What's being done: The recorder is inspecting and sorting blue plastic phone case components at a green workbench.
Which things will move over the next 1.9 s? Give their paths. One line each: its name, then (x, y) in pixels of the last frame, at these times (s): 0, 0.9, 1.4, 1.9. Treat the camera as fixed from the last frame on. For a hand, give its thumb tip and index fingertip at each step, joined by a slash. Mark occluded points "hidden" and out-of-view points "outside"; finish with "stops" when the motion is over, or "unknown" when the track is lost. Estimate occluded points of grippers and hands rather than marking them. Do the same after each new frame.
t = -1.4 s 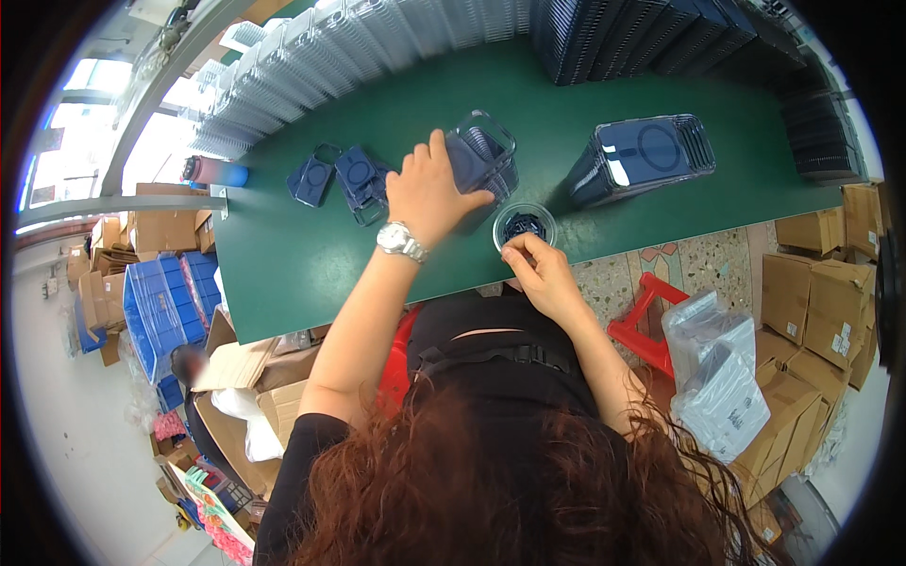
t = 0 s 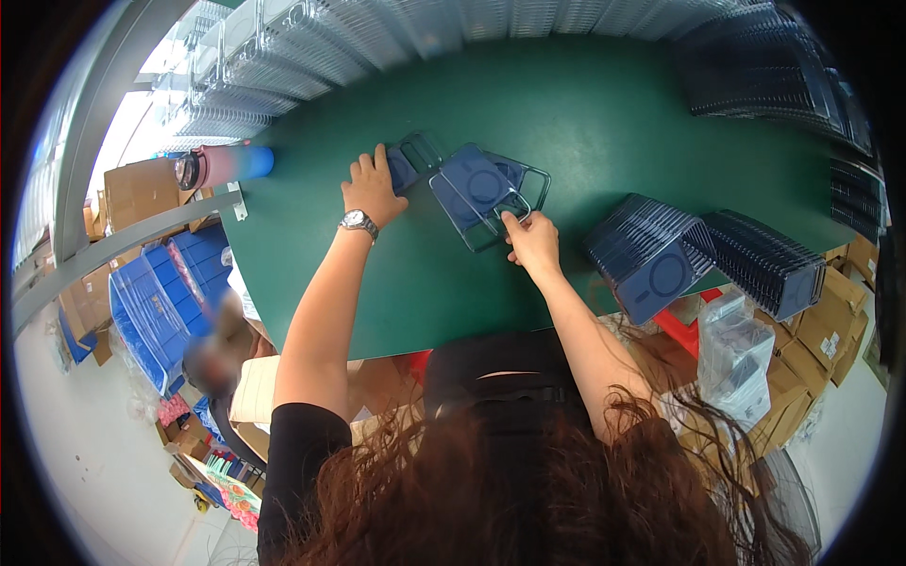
bunch of blue phone case parts: (488, 197) (486, 268) (498, 333) (631, 445)
blue phone case with ring: (411, 161) (502, 178) stops
left hand: (400, 198)/(379, 145) (436, 275)/(481, 235) (482, 327)/(449, 270) (566, 426)/(559, 348)
right hand: (510, 217)/(517, 230) (537, 294)/(539, 293) (646, 274)/(648, 266) (656, 269)/(656, 267)

